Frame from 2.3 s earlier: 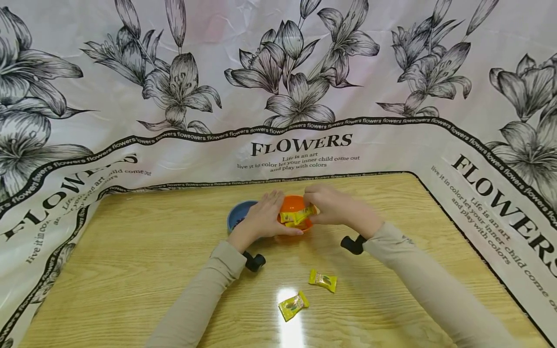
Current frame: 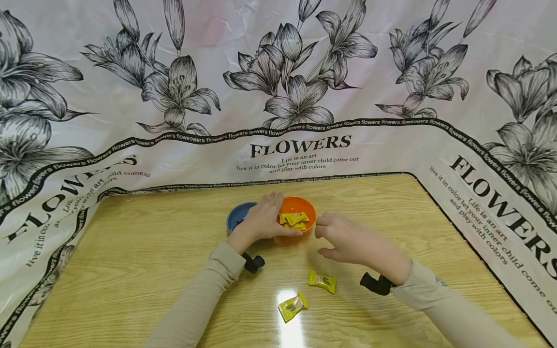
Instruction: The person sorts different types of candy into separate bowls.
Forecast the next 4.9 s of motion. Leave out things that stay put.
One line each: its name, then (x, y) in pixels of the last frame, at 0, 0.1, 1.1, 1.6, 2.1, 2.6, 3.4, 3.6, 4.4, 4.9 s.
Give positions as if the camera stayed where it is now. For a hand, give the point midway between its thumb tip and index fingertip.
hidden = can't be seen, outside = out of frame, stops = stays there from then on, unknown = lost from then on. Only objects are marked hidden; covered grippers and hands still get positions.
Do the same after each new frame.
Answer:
yellow wrapped candy: (322, 281) (322, 281) (324, 285) (321, 280) (320, 256) (308, 219) (294, 213) stops
right hand: (323, 246) (324, 251) (335, 284) (335, 278) (332, 258) (318, 222) (301, 210) (301, 212) (301, 212) (292, 227)

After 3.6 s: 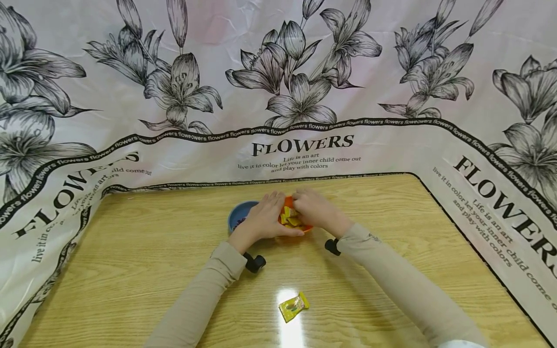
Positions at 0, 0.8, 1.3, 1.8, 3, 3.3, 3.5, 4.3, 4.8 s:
yellow wrapped candy: (294, 306) (294, 306) (294, 306) (294, 306) (291, 303) (289, 288) (289, 273) (295, 215) (295, 220)
right hand: (302, 211) (302, 211) (292, 226) (298, 266) (298, 294) (297, 279) (299, 265) (306, 213) (305, 219)

